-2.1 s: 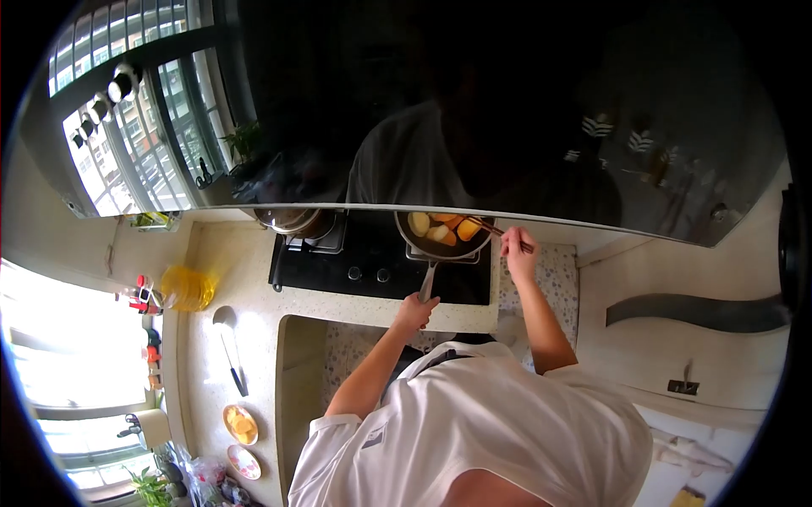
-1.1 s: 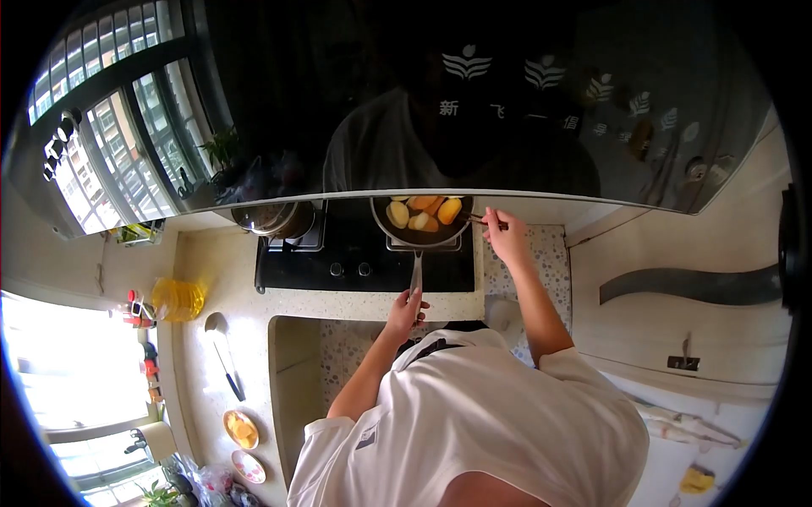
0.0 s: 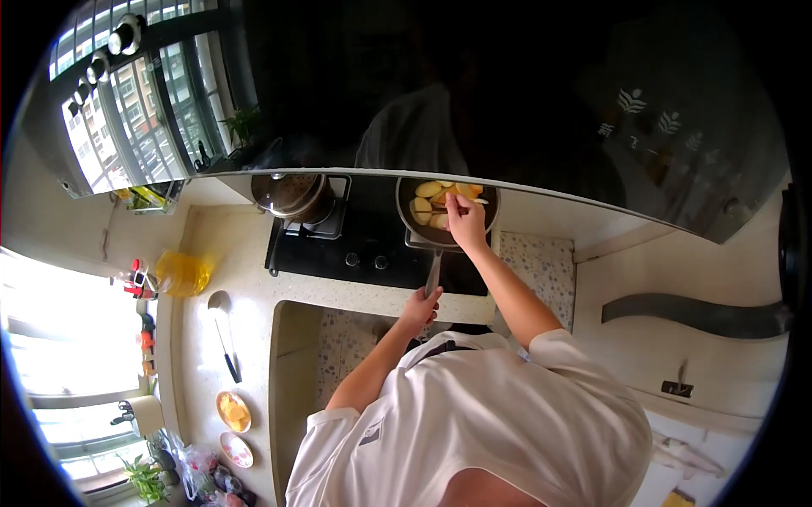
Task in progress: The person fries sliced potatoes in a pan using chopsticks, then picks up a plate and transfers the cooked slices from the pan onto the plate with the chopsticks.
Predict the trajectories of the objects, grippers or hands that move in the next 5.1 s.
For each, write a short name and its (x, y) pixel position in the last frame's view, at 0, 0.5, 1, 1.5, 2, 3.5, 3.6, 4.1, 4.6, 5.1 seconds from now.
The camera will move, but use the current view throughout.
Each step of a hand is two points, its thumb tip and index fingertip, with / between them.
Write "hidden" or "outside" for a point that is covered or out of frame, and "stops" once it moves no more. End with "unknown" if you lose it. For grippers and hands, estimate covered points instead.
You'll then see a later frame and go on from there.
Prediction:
pair of dark wooden chopsticks: (447, 210) (471, 209) (500, 233) (479, 236) (504, 225) (470, 224) (465, 225) (469, 223) (457, 226) (464, 216)
right hand: (448, 196)/(448, 209) (487, 192)/(476, 206) (528, 218)/(515, 231) (477, 232)/(482, 240) (530, 205)/(518, 220) (479, 208)/(478, 224) (472, 211)/(469, 222) (472, 212)/(470, 220) (456, 231)/(462, 233) (491, 192)/(479, 208)

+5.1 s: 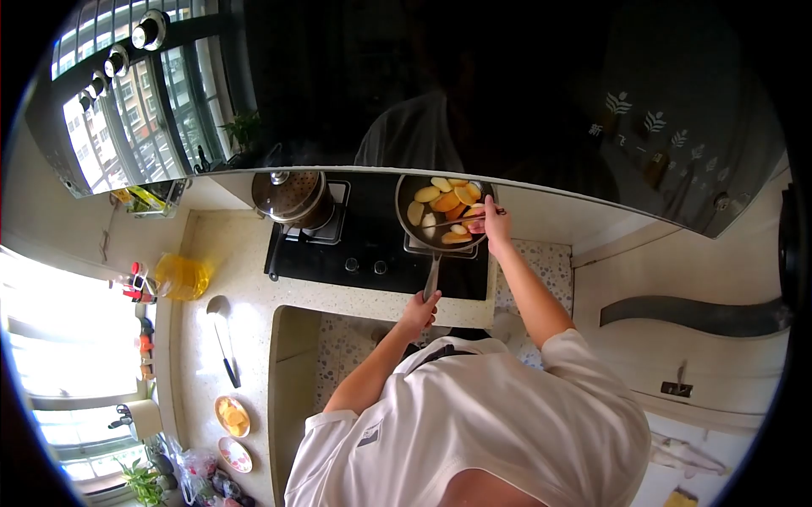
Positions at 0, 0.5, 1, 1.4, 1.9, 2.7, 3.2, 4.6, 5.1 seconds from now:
pair of dark wooden chopsticks: (463, 221) (460, 222) (460, 214) (461, 214) (459, 212) (442, 219) (430, 217) (515, 241) (502, 254)
left hand: (441, 292)/(437, 298) (440, 292)/(437, 298) (440, 291)/(436, 298) (440, 291)/(436, 298) (439, 291)/(436, 299) (440, 292)/(436, 299) (439, 291)/(435, 298) (439, 296)/(430, 300) (428, 297)/(417, 298)
right hand: (490, 196)/(478, 213) (464, 202)/(461, 217) (451, 203)/(459, 214) (454, 205)/(460, 214) (459, 198)/(457, 209) (447, 210)/(452, 218) (424, 227)/(438, 229) (534, 247)/(528, 256) (527, 262)/(515, 269)

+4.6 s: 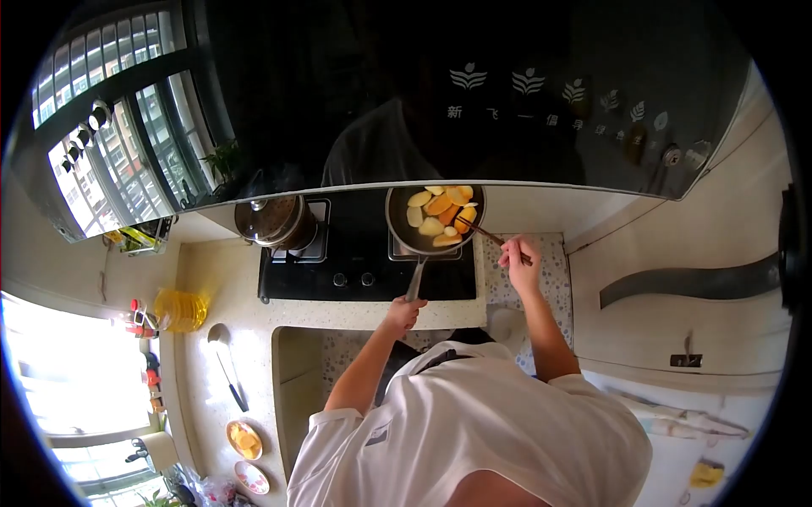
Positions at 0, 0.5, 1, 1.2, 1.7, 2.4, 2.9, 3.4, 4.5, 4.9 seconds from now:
pair of dark wooden chopsticks: (491, 237) (479, 251) (475, 262) (475, 260) (466, 233) (456, 210) (479, 209) (494, 221) (285, 325) (252, 355)
pale fried potato slice: hidden hidden hidden hidden hidden hidden (445, 204) (446, 207) (252, 336) (227, 358)
left hand: (426, 300)/(417, 305) (415, 302)/(404, 304) (416, 303)/(408, 304) (417, 303)/(409, 304) (415, 302)/(411, 304) (409, 298)/(402, 305) (400, 293)/(404, 293) (371, 318)/(382, 313) (286, 463)/(290, 457) (256, 454)/(259, 454)
right hand: (511, 240)/(506, 249) (505, 256)/(494, 264) (493, 270)/(484, 275) (492, 264)/(486, 267) (474, 235)/(474, 238) (451, 207)/(453, 210) (506, 197)/(493, 207) (533, 215)/(513, 224) (316, 299)/(304, 319) (271, 343)/(264, 357)

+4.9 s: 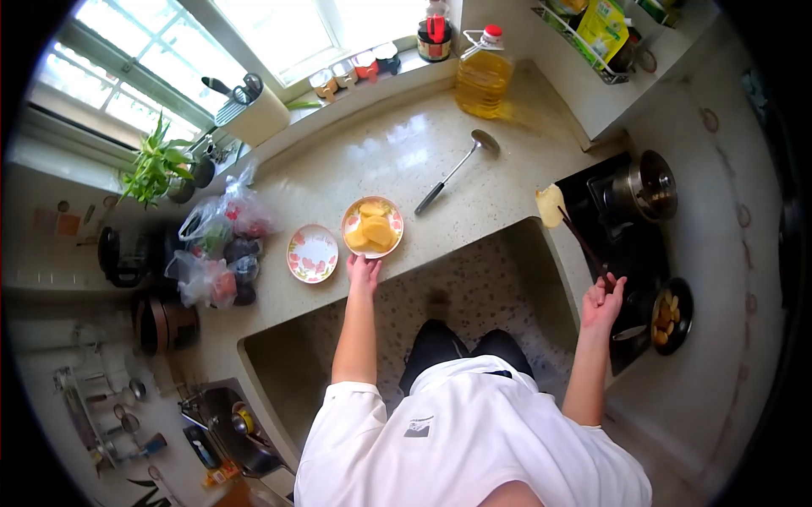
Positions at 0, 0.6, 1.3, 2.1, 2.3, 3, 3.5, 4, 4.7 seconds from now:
pair of dark wooden chopsticks: (587, 248) (595, 283) (641, 399) (676, 400) (686, 390) (694, 349) hidden hidden (688, 353)
floral plate with potato slices: (373, 227) (403, 230) (612, 350) (655, 340) (666, 320) (670, 295) (670, 297) (670, 297) (673, 303)
pale fried potato slice: (551, 205) (566, 239) (640, 358) (690, 363) (669, 325) (672, 300) (672, 300) (672, 300) (676, 311)
left hand: (362, 251)/(357, 250) (391, 259)/(385, 248) (585, 363)/(588, 355) (634, 350)/(636, 344) (647, 331)/(648, 322) (652, 309)/(652, 298) (651, 313)/(650, 302) (652, 312)/(651, 301) (655, 311)/(657, 306)
right hand: (627, 278)/(610, 274) (629, 321)/(616, 314) (653, 429)/(643, 423) (671, 425)/(666, 418) (684, 425)/(681, 411) (696, 344)/(692, 342) (685, 331)/(686, 330) (696, 349)/(696, 348) (697, 370)/(689, 365)

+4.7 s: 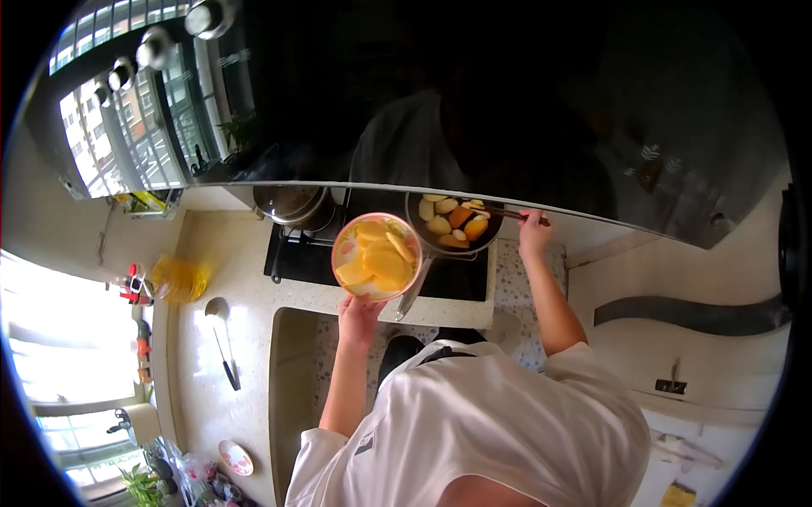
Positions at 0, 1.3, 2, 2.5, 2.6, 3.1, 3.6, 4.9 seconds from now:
pair of dark wooden chopsticks: (505, 213) hidden hidden hidden hidden hidden (473, 216) hidden
floral plate with potato slices: (377, 256) (391, 259) (389, 268) (391, 269) (392, 268) (398, 258) (412, 251) (401, 265)
pale fried potato slice: (400, 246) (418, 250) (414, 257) (419, 258) (420, 258) (423, 252) (440, 258) (430, 258)
left hand: (365, 292)/(369, 279) (366, 280)/(375, 271) (365, 293)/(373, 279) (369, 288)/(376, 276) (368, 290)/(376, 276) (371, 281)/(381, 271) (380, 273)/(390, 266) (374, 285)/(382, 275)
right hand: (538, 206)/(524, 215) (535, 219)/(537, 215) (496, 211)/(502, 202) (512, 204)/(517, 200) (514, 202)/(519, 199) (528, 189)/(529, 188) (496, 202)/(485, 216) (509, 210)/(512, 210)

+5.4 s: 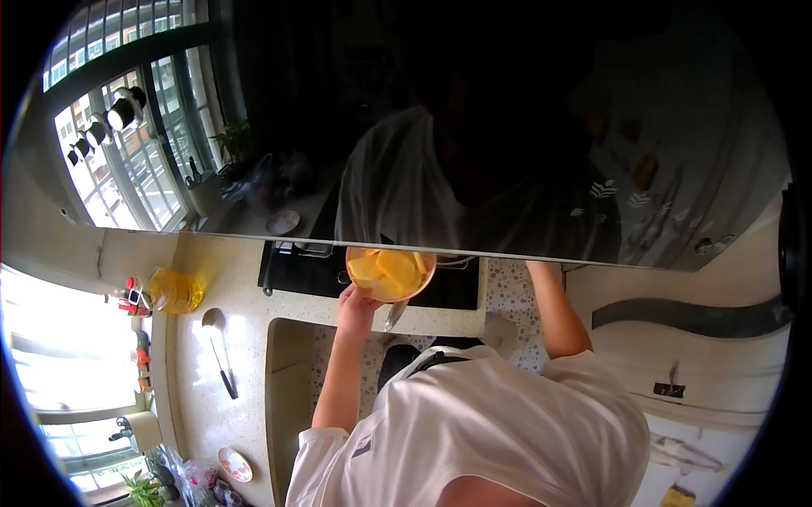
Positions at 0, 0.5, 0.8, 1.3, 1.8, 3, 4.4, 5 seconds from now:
pair of dark wooden chopsticks: hidden (500, 247) (502, 247) (504, 246) (506, 246) hidden hidden (501, 220)
floral plate with potato slices: (391, 271) (395, 259) (383, 259) (381, 264) (391, 261) (376, 264) (376, 258) (375, 255)
pale fried potato slice: (420, 262) (423, 249) (414, 248) (410, 252) (419, 252) (402, 253) stops
left hand: (364, 286)/(375, 278) (368, 276)/(379, 269) (359, 276)/(368, 269) (358, 286)/(365, 274) (365, 279)/(375, 272) (354, 293)/(364, 280) (348, 283)/(360, 277) (351, 286)/(360, 278)
right hand: (520, 208)/(520, 209) (533, 238)/(519, 249) (527, 227)/(525, 231) (487, 221)/(498, 210) (513, 227)/(502, 236) (479, 237)/(486, 235) (501, 221)/(494, 227) (509, 211)/(508, 212)

